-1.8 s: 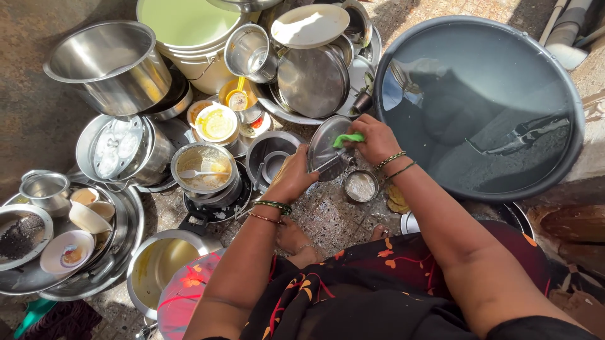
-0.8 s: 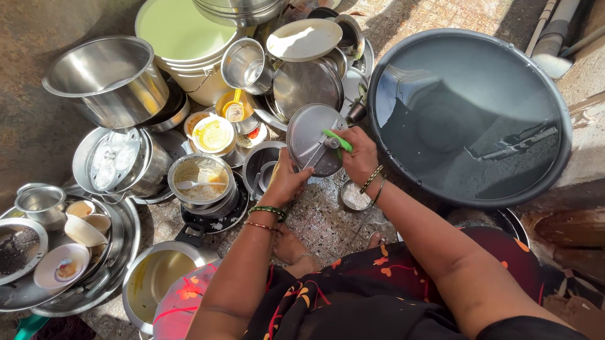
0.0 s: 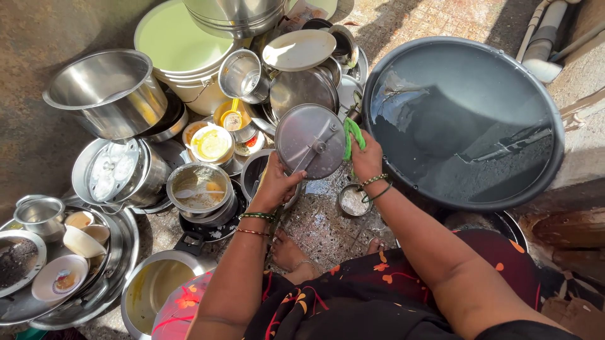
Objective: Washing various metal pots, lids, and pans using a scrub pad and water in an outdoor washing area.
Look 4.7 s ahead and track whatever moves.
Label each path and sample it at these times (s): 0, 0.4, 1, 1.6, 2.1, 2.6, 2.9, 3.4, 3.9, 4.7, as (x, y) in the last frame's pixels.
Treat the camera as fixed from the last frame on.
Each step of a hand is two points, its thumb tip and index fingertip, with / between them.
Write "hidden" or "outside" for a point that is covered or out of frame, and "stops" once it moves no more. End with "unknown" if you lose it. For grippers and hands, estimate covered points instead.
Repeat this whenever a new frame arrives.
pressure cooker lid with long handle: (310, 142) (323, 158) (301, 129) (291, 136) (255, 120) (245, 122) (245, 125) (229, 132) (258, 130) (240, 129)
green scrub pad: (353, 136) (335, 122) (348, 134) (313, 177) (304, 201) (304, 200) (303, 189) (292, 193) (281, 174) (302, 210)
left hand: (305, 177)/(291, 154) (311, 190)/(303, 165) (284, 156)/(287, 152) (282, 157)/(284, 160) (255, 148)/(260, 135) (242, 149)/(259, 137) (227, 149)/(258, 141) (249, 154)/(247, 142) (264, 154)/(275, 150) (245, 150)/(255, 146)
right hand: (348, 136)/(350, 128) (332, 124)/(329, 115) (343, 128)/(337, 130) (319, 178)/(306, 168) (312, 208)/(294, 199) (309, 207)/(304, 199) (305, 199)/(298, 175) (299, 200)/(284, 186) (280, 191)/(276, 164) (306, 209)/(297, 189)

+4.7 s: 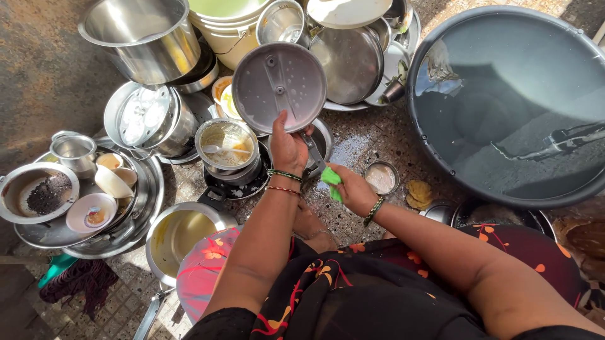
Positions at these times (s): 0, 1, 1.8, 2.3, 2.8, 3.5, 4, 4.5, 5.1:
pressure cooker lid with long handle: (279, 89) (412, 69) (536, 232) (524, 217) stops
green scrub pad: (332, 181) (436, 98) (530, 230) (565, 280) (598, 116) (330, 127) (345, 136) (374, 106) (412, 108)
black-handled knife: hidden (295, 196) (283, 186) (291, 182) (324, 166) (334, 108) (360, 110) (356, 136) (343, 124)
left hand: (283, 112)/(294, 109) (307, 140)/(300, 142) (285, 200)/(277, 189) (294, 199)/(284, 186) (325, 153)/(316, 146) (335, 146)/(329, 145) (343, 160)/(341, 161) (352, 165)/(338, 162) (336, 163)/(330, 153)
right hand: (336, 181)/(329, 159) (427, 99)/(435, 87) (581, 320)/(601, 326) (566, 282)/(582, 276) outside (344, 125)/(345, 119) (350, 133)/(340, 132) (376, 99)/(361, 104) (414, 98)/(401, 98)

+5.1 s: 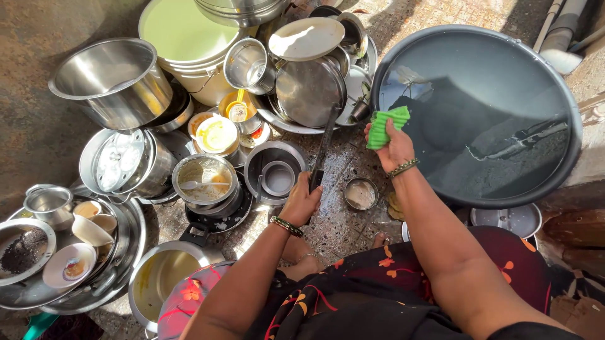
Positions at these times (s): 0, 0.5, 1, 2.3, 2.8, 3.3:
green scrub pad: (387, 127) (327, 166) (321, 175) (362, 209) (353, 244) (353, 244)
black-handled knife: (323, 149) (301, 151) (294, 162) (402, 182) hidden hidden
yellow scrubber: (394, 205) (394, 205) (394, 205) (394, 205) (399, 201) (386, 182)
left hand: (321, 188)/(314, 179) (301, 162)/(302, 154) (307, 164)/(311, 173) (293, 188)/(285, 173) (290, 191)/(289, 188) (259, 161)/(262, 166)
right hand: (388, 117)/(376, 117) (322, 176)/(332, 164) (315, 183)/(325, 175) (365, 223)/(371, 209) (399, 216)/(404, 192) (380, 186)/(391, 176)

